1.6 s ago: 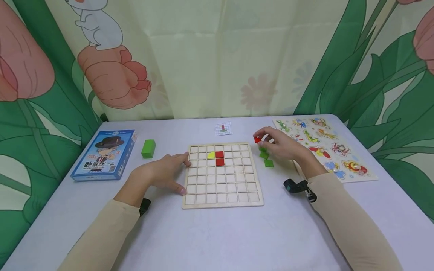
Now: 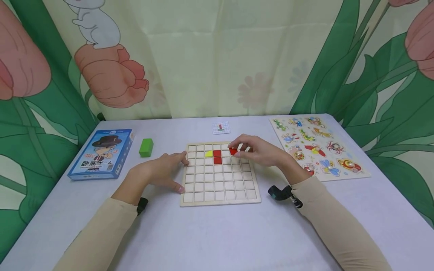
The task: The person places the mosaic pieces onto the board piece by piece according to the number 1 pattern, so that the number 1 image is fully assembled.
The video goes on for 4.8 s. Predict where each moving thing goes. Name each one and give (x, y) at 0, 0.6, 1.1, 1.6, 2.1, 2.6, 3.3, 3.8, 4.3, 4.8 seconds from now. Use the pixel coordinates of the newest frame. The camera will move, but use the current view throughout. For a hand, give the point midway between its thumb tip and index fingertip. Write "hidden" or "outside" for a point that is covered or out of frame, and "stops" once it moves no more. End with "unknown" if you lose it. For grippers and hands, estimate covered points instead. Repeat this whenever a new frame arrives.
red square mosaic tile: (233, 151) (223, 155) (219, 161) (217, 167) stops
right hand: (235, 153) (224, 156) (220, 162) (217, 168) (219, 169) (219, 171) (226, 165) (240, 157) (254, 157) (262, 158)

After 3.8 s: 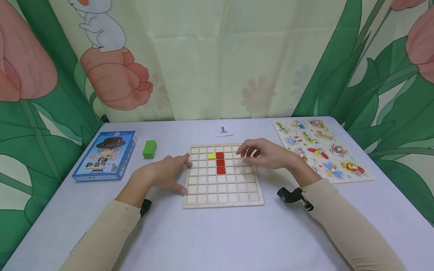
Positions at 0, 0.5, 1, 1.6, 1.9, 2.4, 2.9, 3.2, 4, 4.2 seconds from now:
green square mosaic tile: hidden (268, 164) (268, 164) (268, 164) (268, 164) (268, 164) (267, 164) (267, 163) (259, 153) (256, 154)
right hand: (243, 159) (257, 158) (265, 160) (272, 161) (273, 164) (273, 165) (271, 166) (271, 164) (262, 155) (258, 155)

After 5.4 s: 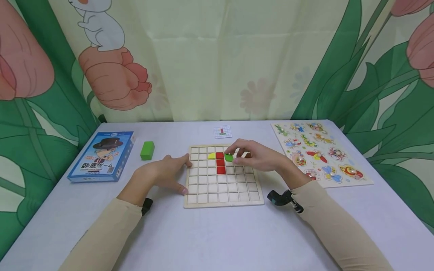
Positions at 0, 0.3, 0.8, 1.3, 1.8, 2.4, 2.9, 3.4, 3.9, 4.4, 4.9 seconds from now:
green square mosaic tile: (229, 157) (224, 159) (218, 165) (215, 173) (213, 178) stops
right hand: (231, 159) (227, 161) (221, 167) (217, 174) (215, 178) (214, 179) (216, 178) (221, 173) (232, 168) (243, 163) (251, 156)

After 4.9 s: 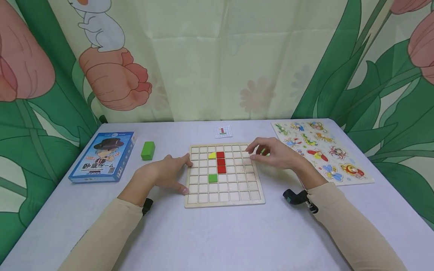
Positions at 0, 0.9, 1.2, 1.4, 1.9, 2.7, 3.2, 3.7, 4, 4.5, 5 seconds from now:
green square mosaic tile: (263, 157) (263, 157) (263, 157) (263, 157) (263, 157) (260, 157) (257, 157) (249, 158) (245, 159) (235, 159) (227, 164)
right hand: (252, 156) (260, 156) (262, 158) (264, 159) (265, 158) (263, 158) (260, 158) (252, 159) (247, 160) (237, 160) (230, 166)

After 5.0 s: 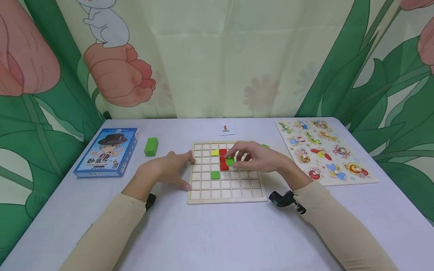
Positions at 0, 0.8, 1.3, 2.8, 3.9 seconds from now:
green square mosaic tile: (230, 161) (225, 173) stops
right hand: (232, 163) (226, 175) (226, 173) (239, 160) (257, 149)

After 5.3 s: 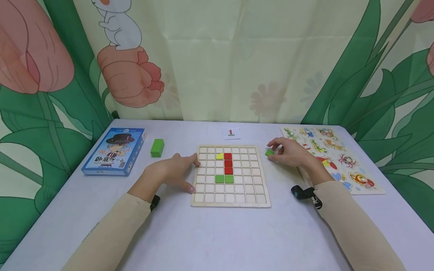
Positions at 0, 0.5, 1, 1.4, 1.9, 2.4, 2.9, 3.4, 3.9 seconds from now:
green square mosaic tile: (269, 153) (268, 154) (267, 155) (260, 153) (252, 156) (245, 167) (240, 174) (239, 178) (238, 179)
right hand: (271, 153) (271, 155) (270, 157) (263, 155) (254, 158) (246, 169) (240, 176) (240, 180) (240, 181)

